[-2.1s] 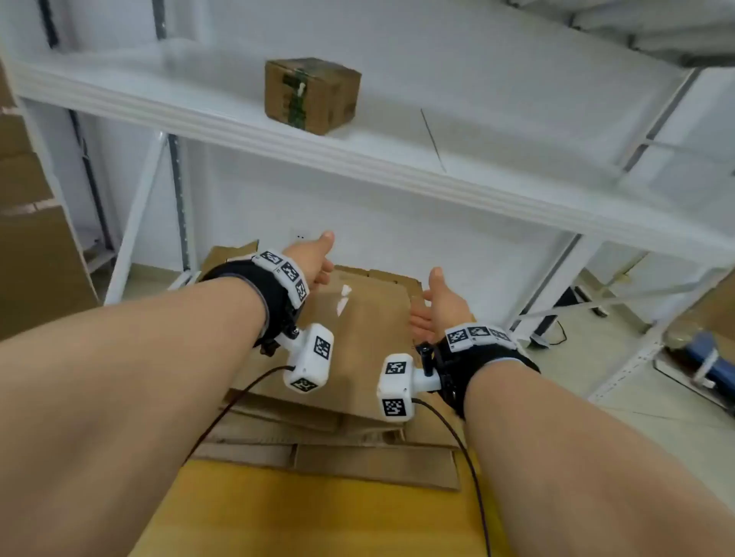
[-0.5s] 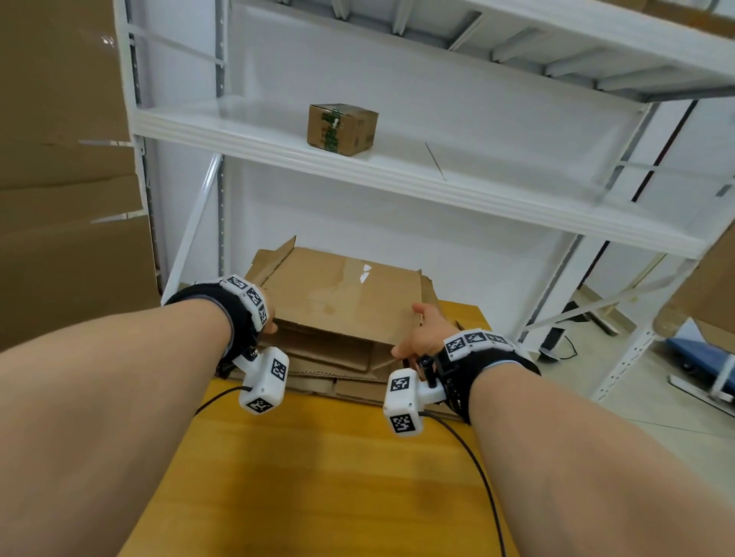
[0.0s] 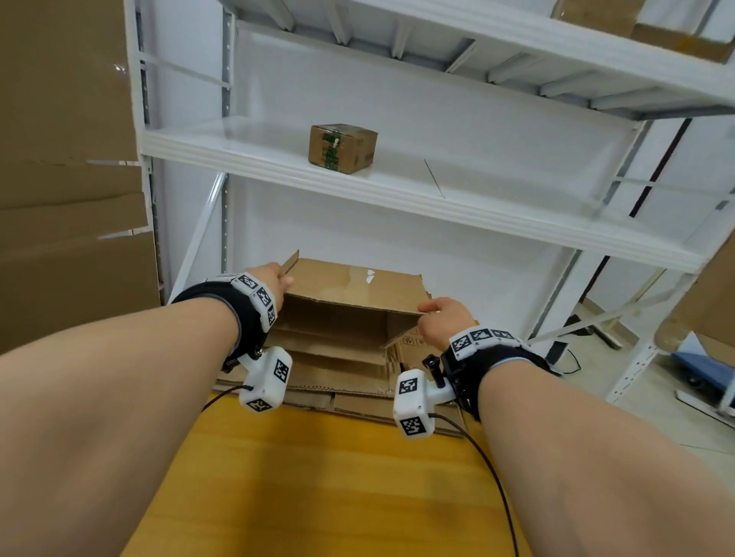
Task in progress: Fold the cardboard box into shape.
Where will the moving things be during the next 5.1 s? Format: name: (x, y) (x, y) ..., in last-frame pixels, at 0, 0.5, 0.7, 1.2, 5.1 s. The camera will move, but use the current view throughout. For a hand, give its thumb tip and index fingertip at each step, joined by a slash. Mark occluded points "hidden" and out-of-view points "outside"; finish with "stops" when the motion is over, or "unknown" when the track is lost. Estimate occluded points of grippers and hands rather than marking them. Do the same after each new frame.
large brown cardboard box: (348, 315) (355, 311) (366, 305) (361, 317) (363, 325)
left hand: (287, 285)/(275, 284) (300, 304)/(273, 289) (313, 295)/(304, 285) (299, 298)/(300, 292) (311, 339)/(304, 340)
right hand: (426, 322)/(418, 306) (433, 296)/(437, 292) (440, 280)/(444, 275) (448, 318)/(432, 292) (417, 328)/(422, 325)

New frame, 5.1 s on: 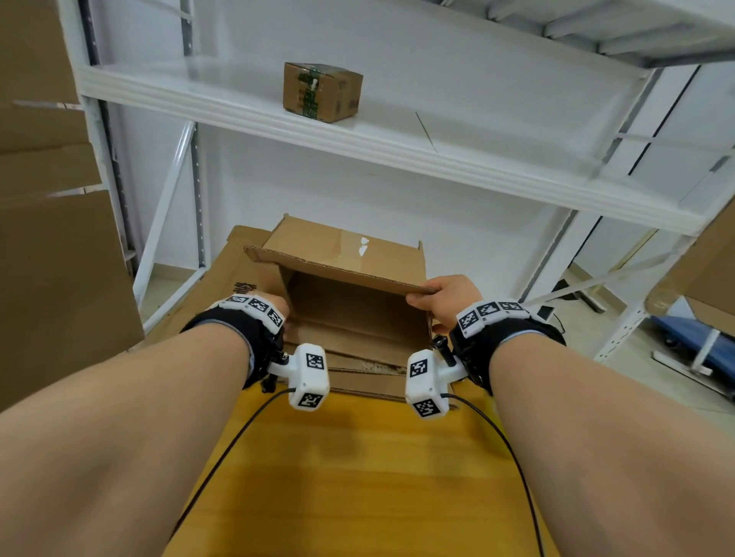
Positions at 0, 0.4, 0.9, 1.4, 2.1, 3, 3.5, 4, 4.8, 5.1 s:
large brown cardboard box: (348, 293) (359, 288) (368, 289) (364, 285) (359, 285) (358, 283) (358, 276) stops
left hand: (290, 309)/(283, 309) (287, 268)/(282, 250) (272, 263)/(291, 260) (269, 268)/(287, 265) (267, 278)/(288, 266) (267, 273)/(284, 263) (278, 287)/(285, 258) (301, 295)/(310, 254) (306, 300)/(305, 259) (306, 296)/(303, 259)
right hand: (406, 296)/(412, 292) (419, 294)/(426, 289) (441, 299)/(445, 303) (426, 306)/(435, 306) (452, 309)/(438, 294) (415, 266)/(432, 286) (408, 299)/(444, 282) (415, 312)/(426, 275) (413, 311)/(428, 277) (414, 329)/(426, 276)

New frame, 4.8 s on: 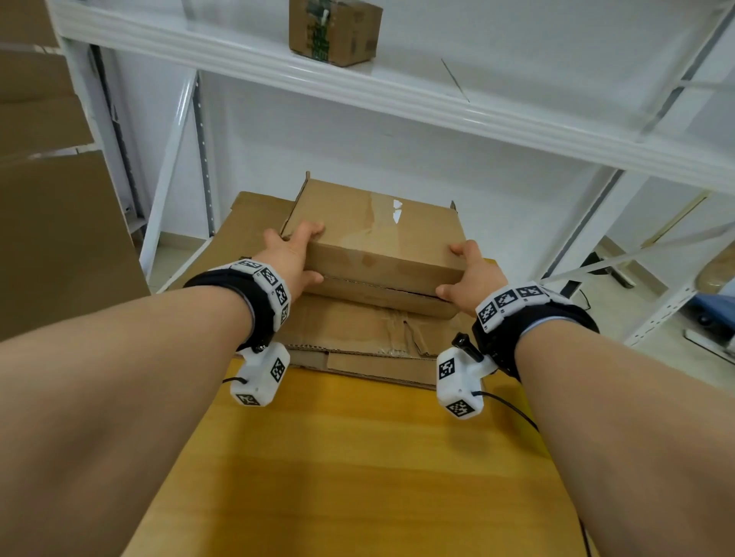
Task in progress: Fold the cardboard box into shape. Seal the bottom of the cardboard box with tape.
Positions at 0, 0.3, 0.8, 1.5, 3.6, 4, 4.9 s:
large brown cardboard box: (374, 243) (376, 243) (383, 219) (404, 213) (423, 245) (421, 246) (395, 250)
yellow tape roll: (529, 430) (529, 430) (529, 430) (529, 430) hidden (521, 57) (443, 124)
left hand: (318, 275)/(315, 228) (317, 269)/(313, 227) (319, 203)/(306, 149) (327, 106)/(299, 99) (446, 205)/(430, 167) (459, 215)/(447, 179) (422, 196)/(425, 186)
right hand: (437, 287)/(455, 249) (438, 308)/(453, 248) (447, 260)/(475, 212) (529, 143)/(528, 148) (549, 316)/(562, 315) (512, 91)/(504, 78) (432, 164)/(458, 140)

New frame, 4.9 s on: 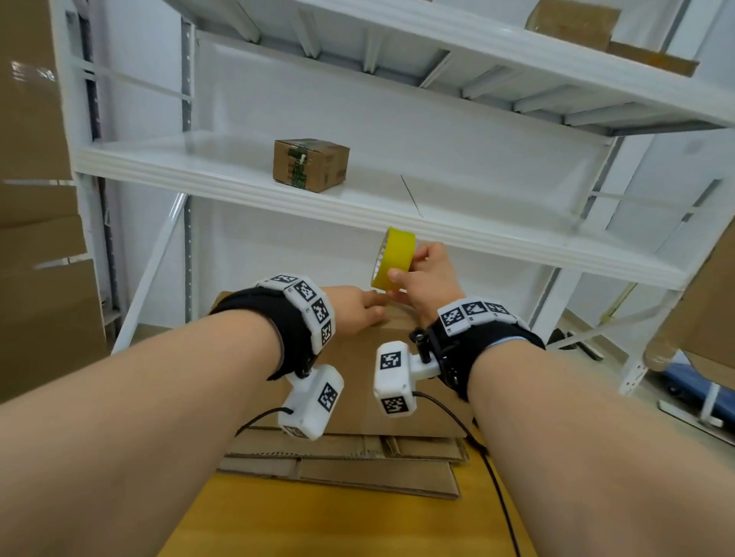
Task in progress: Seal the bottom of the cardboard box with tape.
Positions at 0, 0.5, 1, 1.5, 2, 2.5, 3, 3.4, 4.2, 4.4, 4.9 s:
yellow tape roll: (393, 258) (376, 265) (371, 271) (384, 272) (387, 273) (379, 274) stops
left hand: (383, 307)/(386, 295) (374, 266)/(366, 260) (381, 249)/(373, 272) (379, 302)/(382, 287) (378, 278)/(377, 278) (377, 277)/(373, 266) (374, 269)/(368, 270) (377, 294)/(375, 283) (381, 296)/(376, 287) (373, 281)/(370, 275) (373, 273)/(367, 270)
right hand: (391, 278)/(410, 260) (365, 301)/(365, 276) (353, 295)/(356, 290) (381, 268)/(387, 264) (387, 262)/(381, 259) (400, 255)/(384, 265) (381, 269)/(379, 265) (391, 258)/(388, 269) (393, 259)/(389, 262) (388, 258)/(385, 256) (384, 268)/(386, 268)

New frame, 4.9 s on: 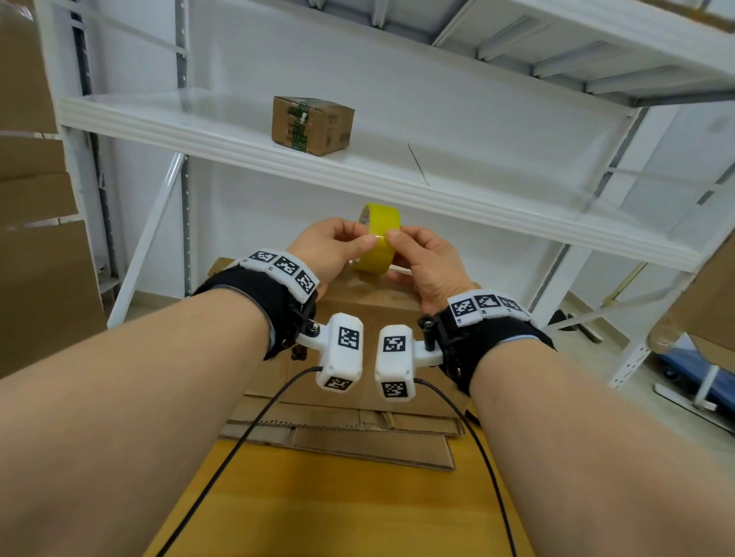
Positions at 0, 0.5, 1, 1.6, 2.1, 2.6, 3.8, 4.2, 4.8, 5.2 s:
yellow tape roll: (378, 237) (367, 234) (384, 238) (379, 237) (384, 238) (371, 235) (362, 237) stops
left hand: (375, 240)/(369, 236) (363, 227)/(366, 228) (376, 252)/(373, 249) (375, 242)/(370, 244) (383, 264)/(378, 253) (373, 240)/(372, 238) (346, 194)/(360, 231) (366, 221)/(364, 231) (362, 224)/(358, 230) (378, 250)/(369, 240)
right hand: (387, 234)/(389, 235) (374, 244)/(375, 240) (391, 228)/(392, 227) (386, 239)/(389, 235) (389, 235)/(395, 241) (376, 250)/(379, 243) (363, 270)/(368, 259) (359, 273)/(366, 262) (364, 258)/(366, 253) (374, 256)/(375, 248)

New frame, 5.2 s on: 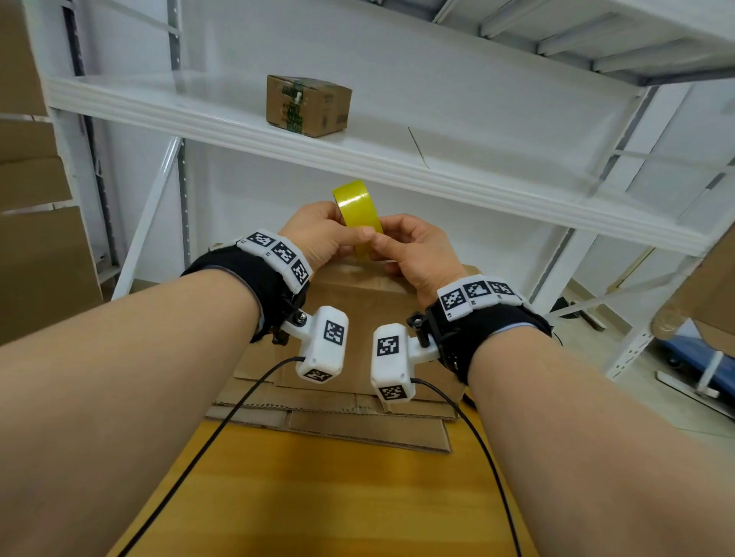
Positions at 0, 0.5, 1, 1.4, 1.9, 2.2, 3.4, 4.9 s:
left hand: (373, 231)/(364, 221) (372, 226)/(362, 222) (365, 214)/(354, 216) (364, 218)/(350, 219) (368, 240)/(358, 226) (354, 202)/(349, 215) (362, 247)/(358, 228) (372, 248)/(356, 238)
right hand: (369, 238)/(370, 229) (370, 236)/(372, 227) (369, 247)/(370, 232) (368, 237)/(372, 228) (371, 236)/(372, 229) (366, 243)/(368, 230) (370, 228)/(373, 231) (370, 215)/(371, 228)

